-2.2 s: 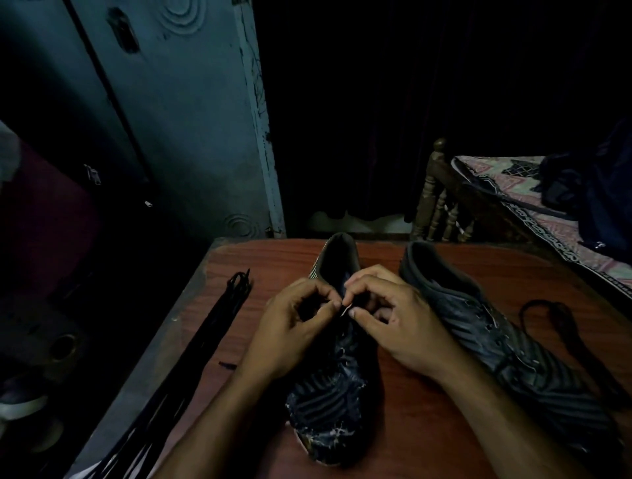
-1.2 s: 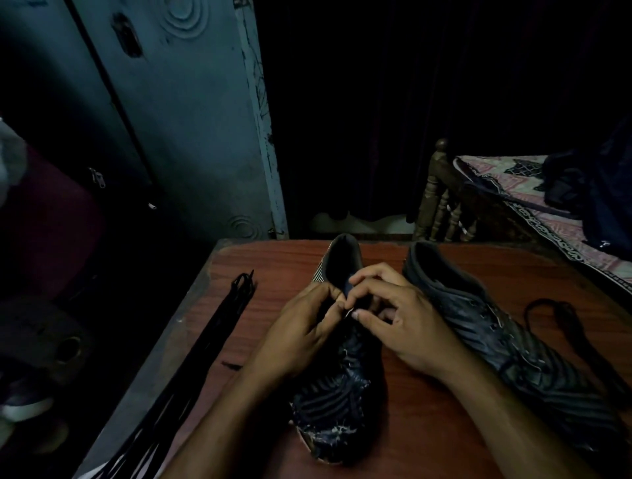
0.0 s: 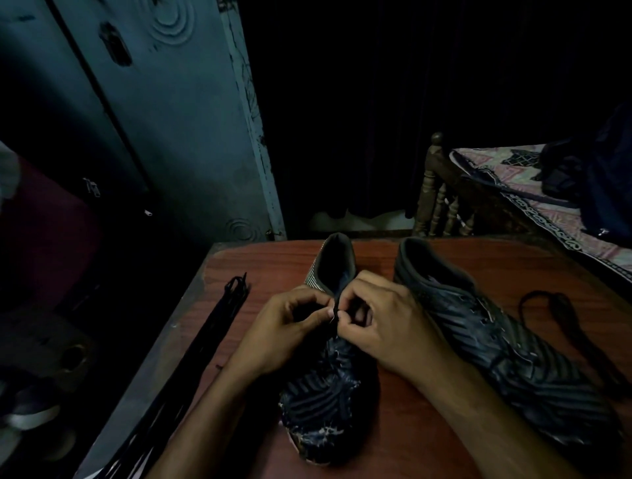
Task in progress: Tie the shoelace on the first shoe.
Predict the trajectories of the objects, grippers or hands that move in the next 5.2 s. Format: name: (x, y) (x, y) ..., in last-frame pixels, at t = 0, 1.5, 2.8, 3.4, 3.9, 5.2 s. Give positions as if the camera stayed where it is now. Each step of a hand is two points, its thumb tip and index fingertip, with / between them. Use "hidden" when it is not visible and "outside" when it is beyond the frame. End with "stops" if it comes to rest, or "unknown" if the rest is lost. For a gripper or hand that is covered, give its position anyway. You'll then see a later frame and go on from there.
frayed dark striped shoe: (329, 361) (323, 348) (342, 342) stops
black shoelace: (336, 314) (356, 305) (358, 294) (341, 304) (330, 302) (356, 262)
left hand: (336, 308)/(339, 311) (298, 305)/(309, 297) (326, 333)/(331, 320) (299, 285)/(298, 294) (304, 302)/(296, 327) (342, 279)/(353, 259)
right hand: (339, 314)/(343, 312) (430, 216)/(433, 223) (391, 260)/(386, 274) (405, 253)/(393, 262) (387, 263)/(388, 282) (375, 262)/(394, 213)

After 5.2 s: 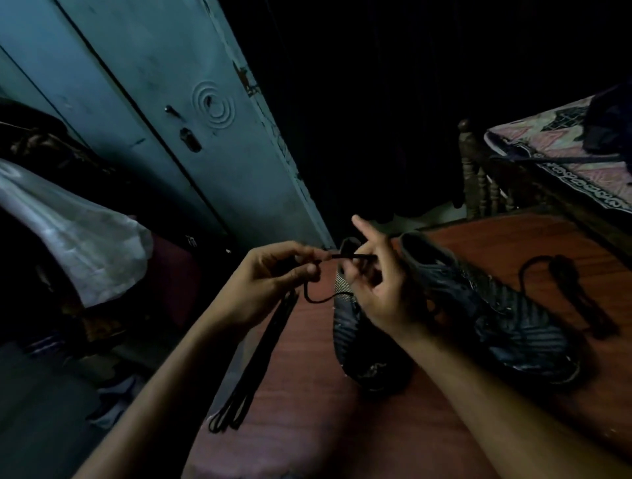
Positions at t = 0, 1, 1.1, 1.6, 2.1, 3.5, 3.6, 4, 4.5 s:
frayed dark striped shoe: (362, 326) (367, 322) (372, 325) (377, 327) (375, 327) (379, 328) (379, 328) stops
black shoelace: (331, 259) (367, 297) (372, 294) (377, 289) (377, 294) (372, 295) (371, 296) (344, 287) (342, 291)
left hand: (318, 270)/(328, 257) (340, 282)/(344, 266) (347, 284)/(354, 272) (353, 290)/(359, 275) (359, 285)/(358, 280) (357, 283)/(357, 284) (354, 282)/(354, 283) (288, 262)/(290, 265) (327, 295)/(328, 294)
right hand: (348, 256)/(353, 223) (366, 270)/(364, 266) (369, 272)/(366, 269) (368, 277)/(366, 272) (367, 280)/(365, 275) (363, 285)/(363, 271) (362, 285)/(361, 271) (358, 288)/(355, 278) (360, 291)/(354, 283)

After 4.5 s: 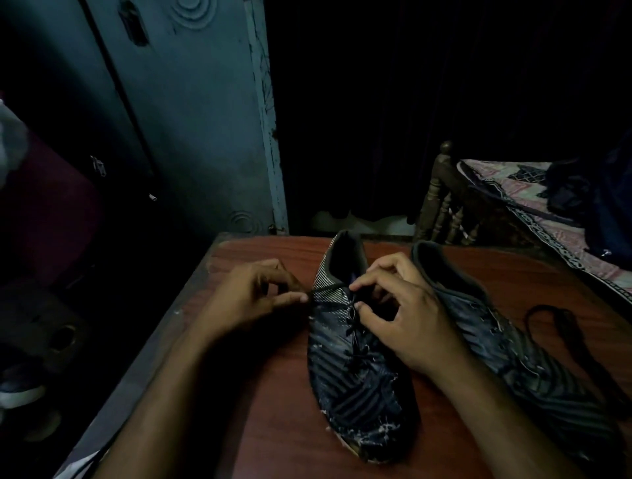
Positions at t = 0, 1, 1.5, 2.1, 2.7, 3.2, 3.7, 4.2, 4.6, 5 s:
black shoelace: (331, 296) (334, 290) (321, 261) (350, 247) (339, 309) (331, 334) (325, 323) (334, 308) (329, 328) (343, 245)
left hand: (311, 298)/(308, 295) (327, 297)/(312, 299) (345, 177)/(346, 199) (319, 249)/(343, 237) (321, 263)/(334, 250) (345, 291)/(349, 329) (323, 280)/(342, 291) (346, 310)/(349, 291) (328, 316)/(327, 351) (290, 215)/(288, 247)
right hand: (357, 303)/(353, 290) (370, 295)/(357, 283) (362, 299)/(370, 290) (365, 301)/(368, 295) (361, 295)/(363, 298) (338, 342)/(338, 333) (341, 320)/(327, 292) (338, 301)/(343, 311) (331, 309)/(327, 308) (354, 284)/(353, 299)

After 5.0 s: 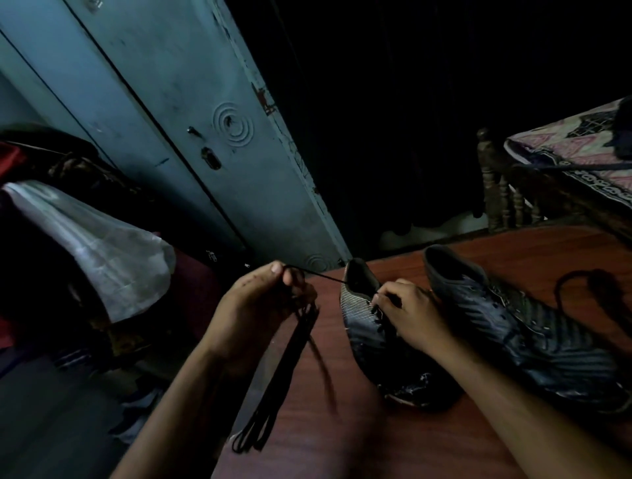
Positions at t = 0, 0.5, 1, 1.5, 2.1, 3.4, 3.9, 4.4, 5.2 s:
black shoelace: (321, 276) (341, 285) (354, 306) (337, 301) (355, 310) (368, 318) (370, 315) (375, 316) (369, 317)
left hand: (287, 269)/(291, 285) (327, 291)/(334, 293) (320, 297)/(328, 302) (329, 294)/(330, 302) (352, 313)/(350, 308) (370, 315)/(365, 313) (374, 315)/(362, 284) (377, 316)/(375, 292) (371, 320)/(368, 311)
right hand: (375, 294)/(378, 305) (381, 273)/(369, 280) (388, 275)/(406, 302) (355, 324)/(365, 311) (371, 303)/(366, 293) (378, 304)/(369, 300) (374, 306)/(372, 303) (373, 307)/(377, 307) (370, 312)/(372, 315)

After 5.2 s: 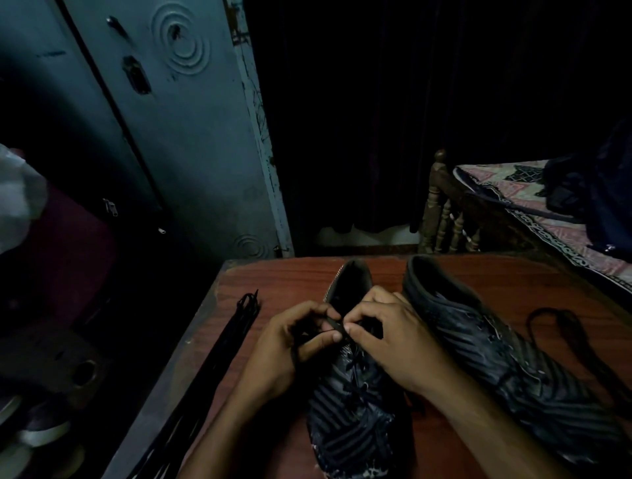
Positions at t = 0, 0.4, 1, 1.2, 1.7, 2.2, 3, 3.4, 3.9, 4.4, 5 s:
frayed dark striped shoe: (354, 375) (366, 378) (350, 388) (352, 387) (352, 390) (351, 389) (349, 391) (339, 391) (321, 399) (330, 397) (324, 404)
black shoelace: (340, 331) (333, 337) (372, 335) (375, 334) (378, 305) (374, 328) (390, 298) (368, 271) (349, 343) (347, 314) (353, 341)
left hand: (342, 335)/(339, 322) (342, 340)/(341, 321) (311, 319)/(343, 308) (312, 318)/(342, 306) (319, 323)/(342, 310) (315, 323)/(342, 309) (316, 325)/(338, 298) (317, 324)/(338, 300) (318, 323)/(337, 297) (317, 330)/(334, 307) (338, 333)/(347, 303)
right hand: (342, 324)/(343, 329) (347, 322)/(352, 328) (418, 266)/(414, 273) (395, 273)/(396, 288) (408, 253)/(389, 282) (418, 244)/(417, 280) (415, 245)/(421, 289) (377, 206)/(362, 232) (327, 261)/(322, 278) (346, 295)/(341, 290) (339, 304)/(347, 306)

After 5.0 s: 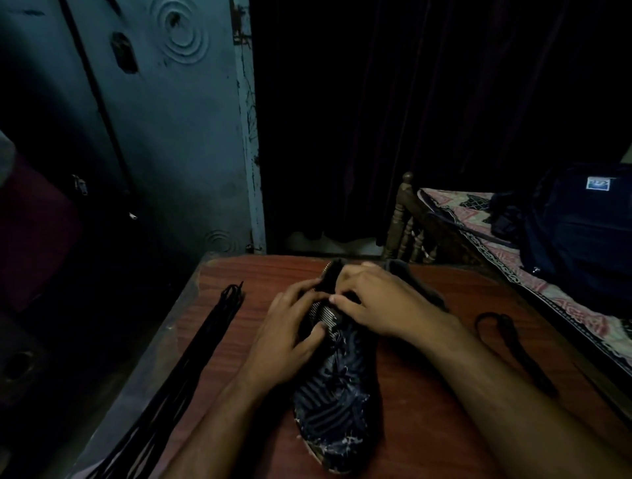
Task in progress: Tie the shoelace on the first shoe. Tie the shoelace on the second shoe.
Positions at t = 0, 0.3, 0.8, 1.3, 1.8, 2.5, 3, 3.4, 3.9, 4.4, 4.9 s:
frayed dark striped shoe: (336, 365) (337, 364) (337, 365) (336, 364) (338, 349) (361, 328) (360, 321) stops
dark striped shoe: (413, 283) (413, 283) (413, 283) (440, 313) (465, 340) (572, 422) (573, 380) (582, 359) (535, 346) (549, 319) (519, 305)
black shoelace: (337, 331) (339, 330) (340, 332) (337, 332) (344, 312) stops
bundled black shoelace: (512, 339) (512, 339) (512, 339) (512, 339) (512, 339) (512, 339) (517, 352) (492, 334) (478, 357) (456, 348) (443, 338)
left hand: (325, 322)/(333, 297) (325, 329)/(329, 286) (321, 328)/(330, 291) (320, 325)/(328, 291) (313, 313)/(310, 293) (390, 412)/(372, 336) (490, 441)/(464, 395) (449, 378)/(422, 351) (403, 341)/(399, 319) (441, 303)/(446, 292) (439, 310)/(429, 297)
right hand: (327, 297)/(331, 299) (338, 282)/(334, 276) (333, 292)/(340, 296) (332, 281)/(327, 287) (429, 358)/(442, 312) (422, 400)/(416, 360) (537, 435)/(530, 424) (481, 354)/(480, 350) (488, 343)/(484, 338) (452, 301)/(452, 287) (454, 300)/(448, 292)

